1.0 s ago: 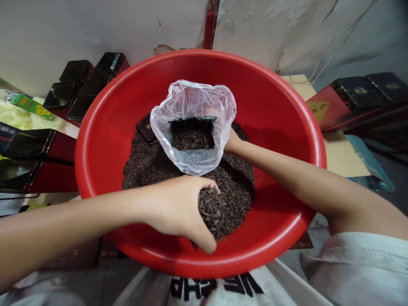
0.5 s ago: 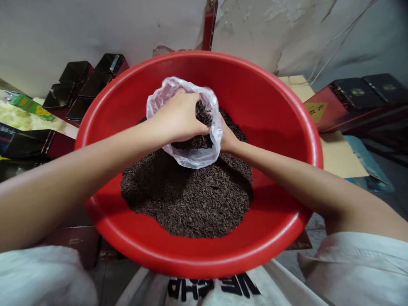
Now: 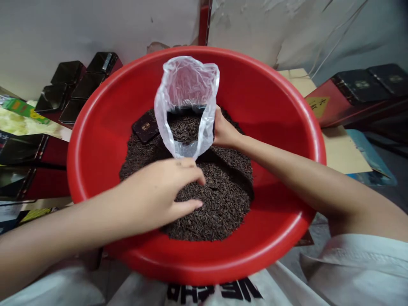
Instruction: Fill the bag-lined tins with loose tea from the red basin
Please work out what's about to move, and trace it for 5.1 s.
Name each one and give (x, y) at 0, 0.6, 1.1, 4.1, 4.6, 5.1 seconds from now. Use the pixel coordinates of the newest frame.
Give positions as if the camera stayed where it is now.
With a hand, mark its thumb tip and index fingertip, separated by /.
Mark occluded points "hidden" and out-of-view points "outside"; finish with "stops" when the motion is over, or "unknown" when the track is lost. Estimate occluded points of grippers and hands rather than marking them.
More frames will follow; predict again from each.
red and black tea tin: (187, 129) (190, 129) (189, 135) (183, 147) (183, 145) (183, 143)
clear plastic liner bag: (187, 104) (190, 106) (188, 118) (181, 138) (184, 129) (188, 118)
left hand: (201, 200)/(204, 188) (177, 186)/(171, 164) (201, 247)/(213, 218) (151, 163)/(152, 169) unknown
right hand: (195, 147)/(196, 109) (195, 146)/(196, 112) (196, 145)/(197, 113) (190, 156)/(190, 121) unknown

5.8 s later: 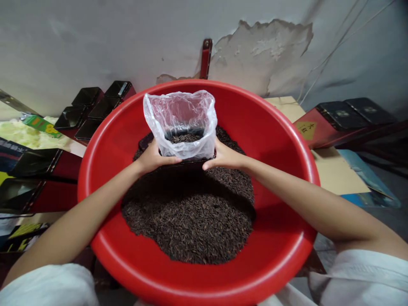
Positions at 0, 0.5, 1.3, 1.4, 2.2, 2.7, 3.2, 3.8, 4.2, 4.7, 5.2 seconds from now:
red and black tea tin: (186, 153) (195, 160) (195, 161) (197, 160) (192, 160) (190, 165) (198, 163) (193, 164) (195, 153) (195, 148) (192, 152)
clear plastic liner bag: (182, 125) (196, 161) (198, 143) (199, 140) (187, 152) (189, 145) (200, 146) (193, 146) (197, 149) (195, 148) (186, 146)
left hand: (182, 160)/(172, 126) (193, 163)/(181, 144) (185, 147)/(184, 142) (181, 148)/(181, 140) (192, 152)/(190, 141) (190, 149)/(180, 152) (197, 159)/(195, 158) (200, 152)/(192, 139) (197, 167)/(204, 139) (197, 162)/(198, 141) (158, 131)/(157, 128)
right hand: (200, 170)/(195, 128) (196, 151)/(205, 155) (203, 143)/(203, 147) (207, 136)/(205, 139) (190, 154)/(191, 151) (197, 147)/(201, 149) (205, 134)/(214, 135) (196, 144)/(193, 148) (198, 140)/(196, 136) (198, 164)/(189, 135) (188, 167)/(189, 133)

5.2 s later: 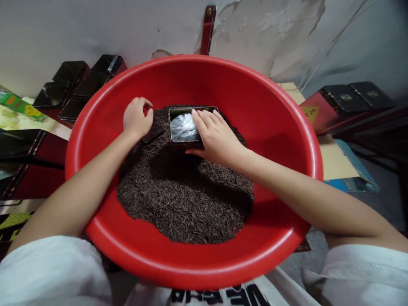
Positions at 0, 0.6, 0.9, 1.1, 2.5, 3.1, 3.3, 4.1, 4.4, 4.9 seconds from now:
red and black tea tin: (191, 134) (191, 136) (194, 135) (196, 135) (200, 151) (195, 141) (194, 141) (193, 148) (199, 156) (197, 152)
clear plastic liner bag: (185, 128) (184, 127) (187, 126) (194, 124) hidden hidden hidden hidden hidden hidden
black tin lid with gold emblem: (152, 133) (146, 126) (145, 116) (138, 112) (193, 126) (191, 119) (190, 120) (189, 126) (196, 141) (196, 135)
left hand: (154, 112)/(153, 109) (167, 129)/(155, 131) (139, 113)/(141, 116) (120, 101)/(122, 100) (164, 128)/(162, 123) (178, 111)/(179, 105) (182, 115)/(175, 104) (178, 115)/(172, 104) (185, 119)/(186, 126) (185, 113)/(184, 117)
right hand: (187, 151)/(189, 113) (191, 154)/(186, 118) (191, 144)/(184, 119) (211, 115)/(203, 102) (196, 158)/(192, 91) (199, 154)/(191, 100) (199, 153)/(192, 100) (193, 138)/(189, 114) (203, 118)/(200, 127) (202, 116)/(202, 125)

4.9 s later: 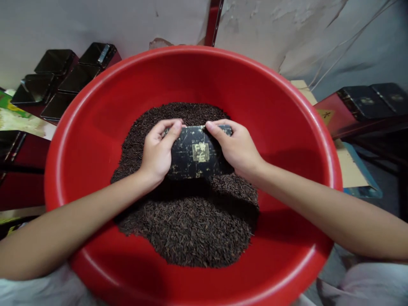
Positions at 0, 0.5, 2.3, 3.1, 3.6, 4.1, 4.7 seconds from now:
red and black tea tin: (199, 162) (200, 144) (350, 161) (364, 146) (371, 137) (392, 135) (381, 145)
black tin lid with gold emblem: (200, 152) (201, 133) (353, 152) (372, 136) (382, 127) (395, 129) (404, 134)
left hand: (186, 120)/(185, 123) (196, 162)/(200, 117) unknown
right hand: (206, 123)/(206, 131) (211, 147)/(211, 107) (379, 167)/outside unknown

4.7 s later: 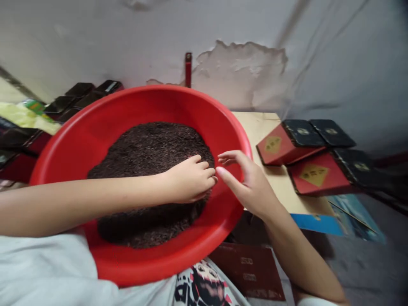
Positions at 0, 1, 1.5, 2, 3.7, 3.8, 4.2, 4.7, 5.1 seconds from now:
red and black tea tin: (16, 166) (5, 174) outside outside (143, 137) (150, 141) (154, 139) (155, 149) (149, 148)
black tin lid with gold emblem: hidden outside outside outside (130, 139) (139, 146) (83, 117) (121, 130) (93, 143)
clear plastic liner bag: hidden hidden hidden hidden hidden hidden (159, 138) (163, 155) (157, 151)
left hand: (208, 188)/(203, 184) (25, 170)/(18, 166) unknown
right hand: (218, 167)/(218, 160) (144, 191)/(154, 183) (159, 158)/(163, 157) (141, 169)/(148, 168) unknown

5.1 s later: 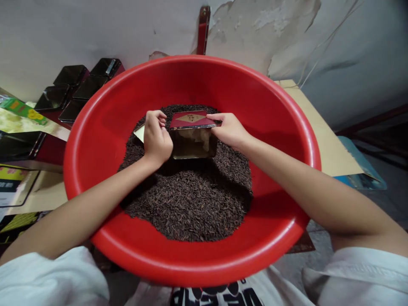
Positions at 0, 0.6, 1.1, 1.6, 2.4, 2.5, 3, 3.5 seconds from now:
red and black tea tin: (193, 133) (182, 141) (197, 132) (183, 140) (181, 141) (181, 141) (181, 141) (192, 128)
clear plastic liner bag: (194, 137) (195, 153) (190, 136) (194, 130) (190, 123) (183, 119) (194, 116) (212, 111)
left hand: (166, 133)/(174, 126) (181, 139)/(196, 138) (182, 128)/(180, 133) (190, 144)/(177, 114) (168, 110)/(169, 120) (159, 99)/(158, 101) (161, 153)/(165, 103) (182, 153)/(180, 115)
right hand: (208, 131)/(201, 119) (197, 140)/(197, 134) (201, 120)/(203, 111) (206, 110)/(202, 122) (213, 116)/(210, 112) (215, 113)/(212, 109) (228, 107)/(230, 99) (194, 142)/(192, 124)

